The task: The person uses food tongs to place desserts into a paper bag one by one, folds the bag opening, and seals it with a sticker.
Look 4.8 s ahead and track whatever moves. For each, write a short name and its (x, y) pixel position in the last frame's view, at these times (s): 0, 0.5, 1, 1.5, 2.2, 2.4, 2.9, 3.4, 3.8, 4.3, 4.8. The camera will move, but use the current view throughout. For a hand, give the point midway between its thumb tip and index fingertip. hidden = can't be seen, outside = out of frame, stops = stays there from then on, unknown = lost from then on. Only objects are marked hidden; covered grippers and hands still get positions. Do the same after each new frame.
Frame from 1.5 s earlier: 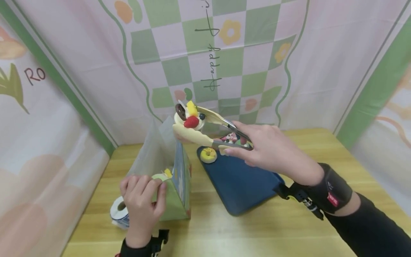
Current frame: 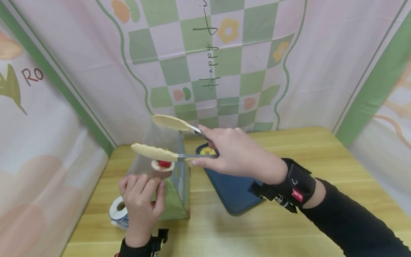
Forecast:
cream-tipped food tongs: (182, 142) (207, 138) (242, 141) (254, 151) (258, 156) (260, 158) (263, 161) (265, 165) (265, 167) (265, 166) (267, 164)
right hand: (205, 145) (227, 141) (254, 146) (268, 156) (274, 160) (275, 163) (278, 166) (279, 169) (279, 171) (280, 172) (280, 168)

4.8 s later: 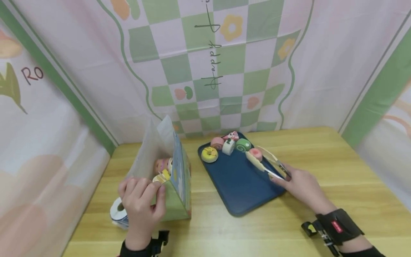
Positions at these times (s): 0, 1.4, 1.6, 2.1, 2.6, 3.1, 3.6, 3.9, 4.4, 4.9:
cream-tipped food tongs: (270, 165) (256, 146) (253, 144) (240, 141) (219, 142) (204, 146) (191, 150) (187, 150) (205, 139) (229, 135)
round pink dessert with red center: (256, 154) (234, 133) (230, 129) (215, 128) (192, 128) (177, 135) (162, 140) (157, 140) hidden hidden
right hand: (284, 170) (269, 154) (267, 149) (256, 145) (237, 146) (224, 151) (212, 154) (207, 155) (224, 143) (246, 138)

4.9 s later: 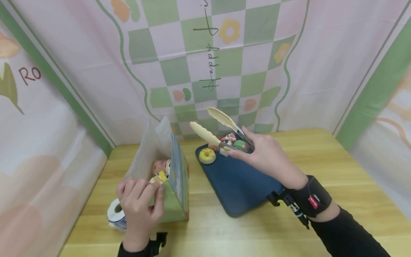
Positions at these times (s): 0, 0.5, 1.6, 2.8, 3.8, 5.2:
cream-tipped food tongs: (227, 136) (242, 140) (256, 153) (255, 158) (256, 154) (236, 132)
green swiss roll: (241, 146) (241, 146) (241, 146) (241, 146) (242, 141) (209, 117)
right hand: (244, 139) (255, 145) (269, 157) (269, 161) (269, 157) (252, 136)

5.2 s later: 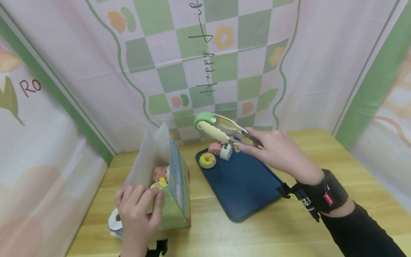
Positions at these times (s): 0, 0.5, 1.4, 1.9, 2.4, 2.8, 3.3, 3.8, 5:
cream-tipped food tongs: (233, 135) (216, 139) (189, 149) (209, 139) (236, 142) (238, 148) (240, 151) (241, 155) (243, 159)
green swiss roll: (205, 121) (182, 128) (152, 143) (165, 169) stops
right hand: (250, 139) (233, 142) (208, 153) (227, 142) (249, 148) (251, 153) (255, 154) (255, 157) (257, 161)

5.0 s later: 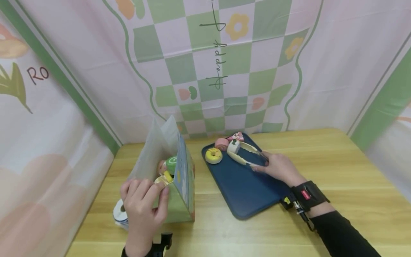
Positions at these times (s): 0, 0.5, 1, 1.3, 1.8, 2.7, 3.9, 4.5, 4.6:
cream-tipped food tongs: (251, 157) (255, 154) (255, 150) (255, 147) (250, 142) (235, 137) (196, 143) (196, 141) (204, 138)
white cube cake with green topping: (234, 146) (237, 141) (236, 137) (234, 134) (227, 129) (205, 123) (161, 133) hidden hidden
right hand: (266, 159) (269, 157) (269, 155) (269, 153) (266, 148) (255, 141) (218, 146) (219, 144) (225, 140)

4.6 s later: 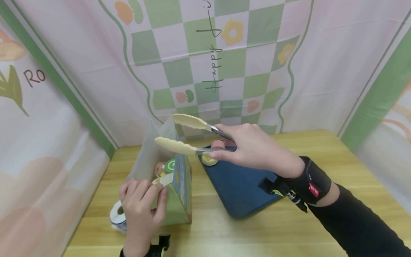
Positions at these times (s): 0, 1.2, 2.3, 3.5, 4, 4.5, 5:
cream-tipped food tongs: (202, 139) (223, 158) (223, 164) (224, 165) (225, 165) (228, 160) (229, 154)
yellow donut: (209, 158) (209, 158) (209, 158) (212, 156) (211, 155) (212, 149) (212, 140)
right hand: (221, 141) (237, 163) (238, 167) (239, 169) (240, 169) (243, 164) (246, 159)

